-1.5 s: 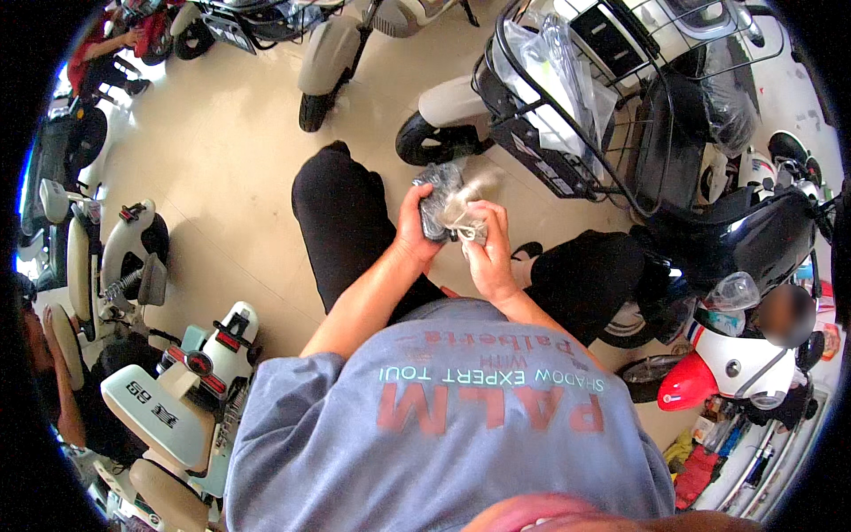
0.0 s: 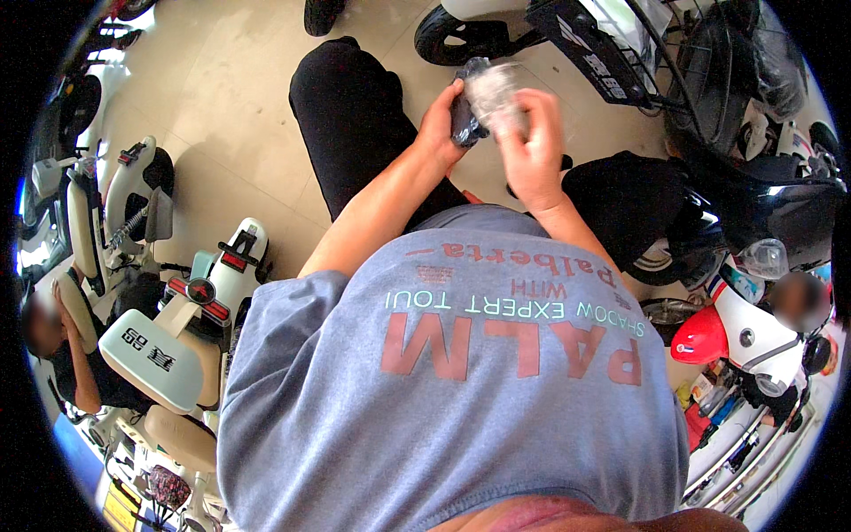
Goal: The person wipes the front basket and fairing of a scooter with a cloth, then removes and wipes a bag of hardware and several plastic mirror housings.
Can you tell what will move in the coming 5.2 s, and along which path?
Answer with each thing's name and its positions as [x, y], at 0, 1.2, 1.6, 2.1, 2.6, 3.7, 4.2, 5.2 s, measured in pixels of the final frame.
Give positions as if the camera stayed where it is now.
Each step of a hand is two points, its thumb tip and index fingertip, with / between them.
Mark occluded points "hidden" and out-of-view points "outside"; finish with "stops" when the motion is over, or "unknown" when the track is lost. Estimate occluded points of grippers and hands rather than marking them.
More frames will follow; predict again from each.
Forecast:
beige cleaning cloth: [497, 98] [472, 148] [488, 117] [515, 130] [531, 139] [467, 153] [458, 144] [459, 144]
plastic-wrapped black mirror housing: [469, 104] [458, 96] [458, 91] [476, 95] [474, 108] hidden outside [651, 15]
clear plastic bag with white and green leaflet: [625, 24] [625, 24] [625, 24] [625, 24] [625, 24] [625, 24] [625, 24] [600, 6]
left hand: [458, 80]/[480, 83] [437, 80]/[459, 82] [441, 82]/[459, 81] [455, 77]/[467, 77] [464, 85]/[478, 93] unknown
right hand: [494, 125]/[502, 109] [482, 154]/[481, 140] [488, 133]/[499, 109] [509, 133]/[499, 120] [528, 130]/[519, 124] [458, 150]/[459, 139] [449, 158]/[455, 150] [454, 161]/[458, 153]

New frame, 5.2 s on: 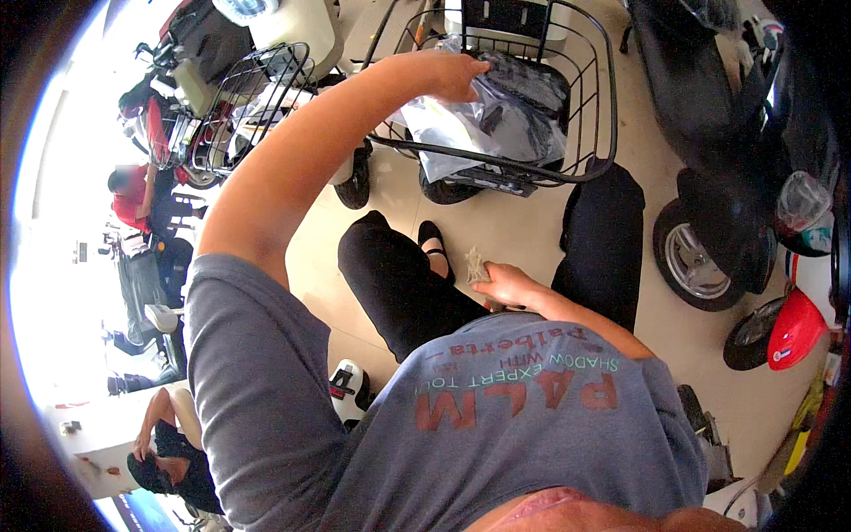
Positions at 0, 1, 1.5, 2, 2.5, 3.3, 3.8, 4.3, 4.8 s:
beige cleaning cloth: [477, 270] [483, 269] [482, 270] [480, 270] [482, 270] [498, 251] [513, 251] [570, 90] outside
plastic-wrapped black mirror housing: [524, 82] [547, 104] [547, 104] [547, 104] [547, 104] hidden hidden hidden hidden
clear plastic bag with white and green leaflet: [459, 133] [465, 77] [457, 74] [456, 44] [498, 87] [491, 83] stops
left hand: [475, 92]/[486, 69] [450, 23]/[454, 30] outside outside [467, 87]/[476, 69] [406, 80]/[413, 56] [463, 279]/[461, 212] [365, 152]/[374, 143] [398, 114]/[421, 109]
right hand: [476, 286]/[482, 277] [479, 286]/[489, 277] [478, 287]/[486, 279] [478, 288]/[487, 281] [481, 286]/[487, 279] [493, 263]/[488, 254] [557, 254]/[530, 197] [586, 68]/[569, 49] unknown

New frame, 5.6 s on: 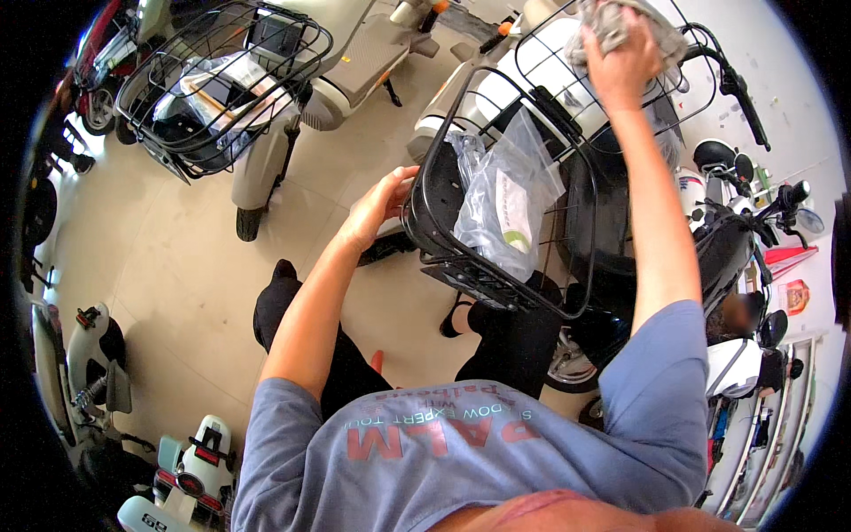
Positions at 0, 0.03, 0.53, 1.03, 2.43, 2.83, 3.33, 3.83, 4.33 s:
beige cleaning cloth: [625, 32] [618, 38] [675, 43] [608, 44] [675, 105] [653, 113] [603, 153] [656, 133] [590, 147]
left hand: [399, 167]/[423, 170] [399, 167]/[423, 170] [404, 175]/[422, 176] [398, 173]/[418, 177] [410, 176]/[425, 169] [408, 178]/[420, 169] [408, 177]/[421, 169] [412, 176]/[424, 169] [415, 176]/[428, 166]
right hand: [602, 35]/[618, 16] [580, 46]/[598, 22] [637, 37]/[641, 15] [611, 54]/[604, 26] [664, 121]/[674, 95] [658, 126]/[665, 106] [620, 154]/[623, 132] [660, 125]/[663, 121] [586, 156]/[596, 137]

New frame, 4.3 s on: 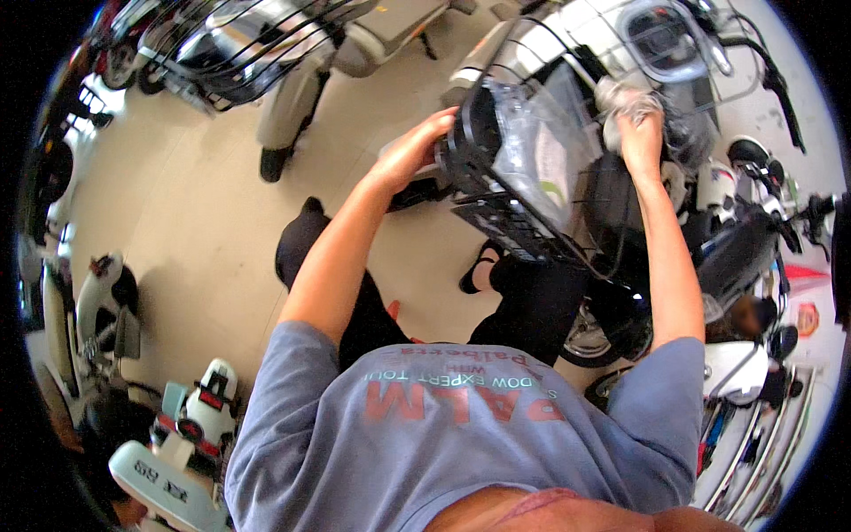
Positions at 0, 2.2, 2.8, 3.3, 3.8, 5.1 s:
beige cleaning cloth: [625, 109] [347, 171] [340, 181] [352, 173] [351, 181] [347, 184]
black wire basket lid: [658, 56] [658, 56] [658, 56] [622, 46] [557, 137] [542, 139]
left hand: [446, 116]/[459, 111] [331, 147]/[338, 149] [328, 154]/[335, 154] [338, 148]/[346, 150] [341, 155]/[348, 159] [335, 157]/[344, 158]

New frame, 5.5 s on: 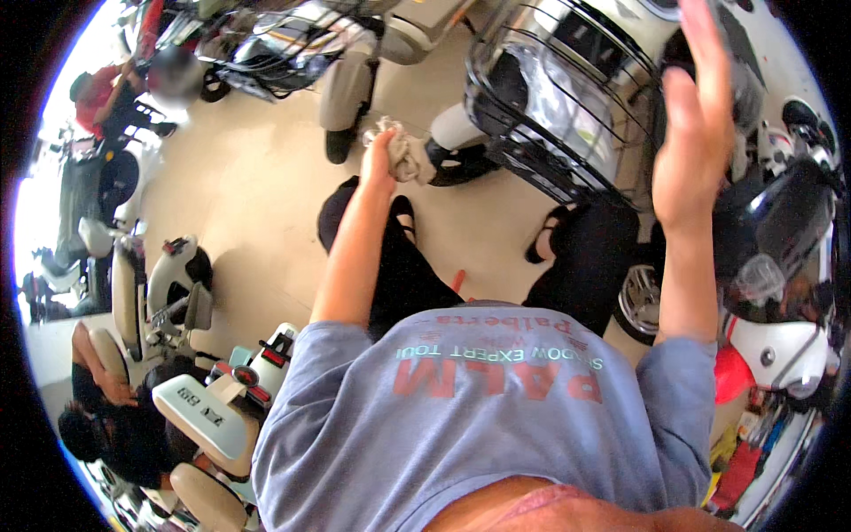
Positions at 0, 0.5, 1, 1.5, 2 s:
beige cleaning cloth: [404, 153] [411, 167] [269, 51] [291, 21] outside
left hand: [389, 130]/[398, 131] [402, 142]/[412, 145] [301, 65]/[287, 30] [351, 2]/outside [378, 9]/outside
right hand: [661, 91]/[679, 18] [520, 268]/[517, 249] [504, 248]/[505, 235] [499, 250]/[498, 235] [494, 253]/[493, 239]

